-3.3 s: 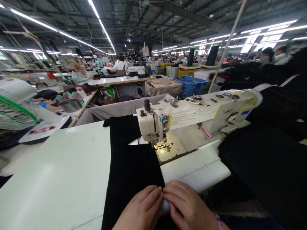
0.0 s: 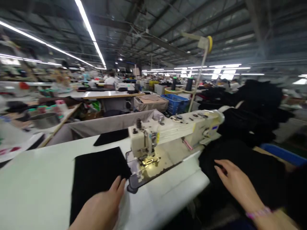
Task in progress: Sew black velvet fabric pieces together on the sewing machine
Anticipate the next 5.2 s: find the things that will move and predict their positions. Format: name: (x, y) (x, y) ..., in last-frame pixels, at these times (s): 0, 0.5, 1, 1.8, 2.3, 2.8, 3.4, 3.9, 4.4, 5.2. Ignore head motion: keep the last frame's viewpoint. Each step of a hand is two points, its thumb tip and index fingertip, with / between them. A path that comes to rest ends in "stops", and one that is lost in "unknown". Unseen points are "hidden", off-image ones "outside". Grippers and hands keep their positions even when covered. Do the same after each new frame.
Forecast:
black velvet fabric piece: hidden (242, 164) (253, 168) (151, 207) (133, 223) outside (125, 212) (127, 221) (136, 229) (139, 227)
right hand: (215, 169)/(212, 165) (226, 177)/(226, 179) (238, 181)/(239, 184) (184, 179)/(174, 176) (230, 204)/(220, 200) (171, 220)/outside (150, 182)/(149, 181) (155, 184)/(151, 177) (168, 182)/(166, 177) (172, 182)/(172, 176)

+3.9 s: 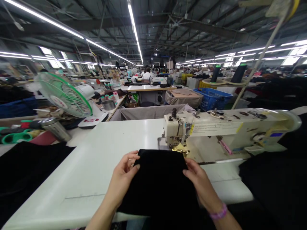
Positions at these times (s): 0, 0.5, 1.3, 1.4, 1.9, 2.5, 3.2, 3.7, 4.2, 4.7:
black velvet fabric piece: (158, 183) (164, 193) (166, 194) (165, 194) (173, 190) (155, 185) (159, 186) (157, 178) (159, 162) (156, 143)
left hand: (140, 164)/(138, 160) (140, 165)/(139, 166) (141, 162)/(140, 164) (141, 162)/(139, 165) (138, 162)/(129, 160) (133, 148)/(124, 147) (166, 151)/(167, 151) (167, 146)/(167, 144) (172, 193)/(182, 190) (170, 164)/(175, 162)
right hand: (183, 167)/(179, 161) (197, 169)/(195, 165) (201, 170)/(201, 166) (201, 170)/(201, 166) (201, 165)/(199, 164) (190, 182)/(193, 172) (192, 206)/(183, 208) (191, 202)/(180, 199) (186, 189)/(176, 184) (176, 162)/(172, 161)

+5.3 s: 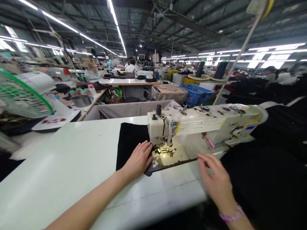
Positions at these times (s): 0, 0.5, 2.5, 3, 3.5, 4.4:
black velvet fabric piece: (132, 144) (124, 140) stops
black velvet fabric piece: hidden (259, 171) (158, 207) (154, 191) (153, 199) (153, 200)
left hand: (153, 156)/(154, 148) (142, 154)/(145, 145) (129, 200)/(129, 203) (136, 164)/(137, 163) (133, 172)/(135, 171) (122, 171)/(119, 174)
right hand: (202, 162)/(198, 157) (249, 179)/(251, 182) (187, 189)/(195, 204) (173, 162)/(176, 168) (182, 171)/(184, 170) (189, 171)/(188, 166)

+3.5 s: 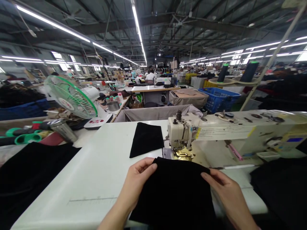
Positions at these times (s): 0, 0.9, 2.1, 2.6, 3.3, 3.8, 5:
black velvet fabric piece: (174, 193) (174, 194) (163, 182) (162, 191) (162, 183) (161, 164) (152, 141)
left hand: (157, 165)/(159, 165) (150, 162)/(147, 165) unknown
right hand: (202, 174)/(204, 174) (210, 174)/(208, 170) (198, 183)/(199, 180) (196, 219)/(187, 220) (198, 213)/(186, 208) (190, 191)/(182, 189) (289, 196)/(293, 197)

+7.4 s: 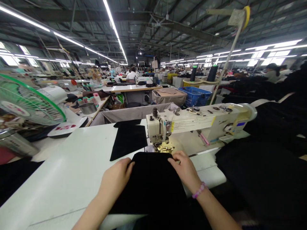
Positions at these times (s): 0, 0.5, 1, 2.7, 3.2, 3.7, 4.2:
black velvet fabric piece: (151, 188) (150, 185) (151, 189) (152, 183) (142, 191) (142, 185) (140, 181)
left hand: (132, 164)/(131, 171) (133, 163)/(134, 160) (127, 165)/(130, 168) unknown
right hand: (169, 160)/(172, 165) (170, 158)/(172, 161) (182, 166)/(184, 163) (178, 157)/(181, 157) (172, 207)/(171, 211) (177, 199)/(168, 201) (174, 197)/(165, 198)

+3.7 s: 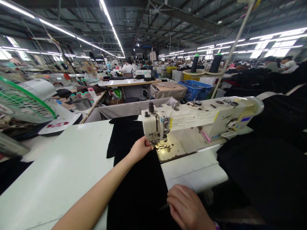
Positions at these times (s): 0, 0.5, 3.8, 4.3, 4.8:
black velvet fabric piece: (137, 188) (135, 184) (112, 145) stops
left hand: (152, 149)/(149, 147) (152, 146)/(148, 145) (139, 164)/(136, 168) unknown
right hand: (175, 203)/(166, 205) (172, 200)/(162, 202) (181, 181)/(178, 170) unknown

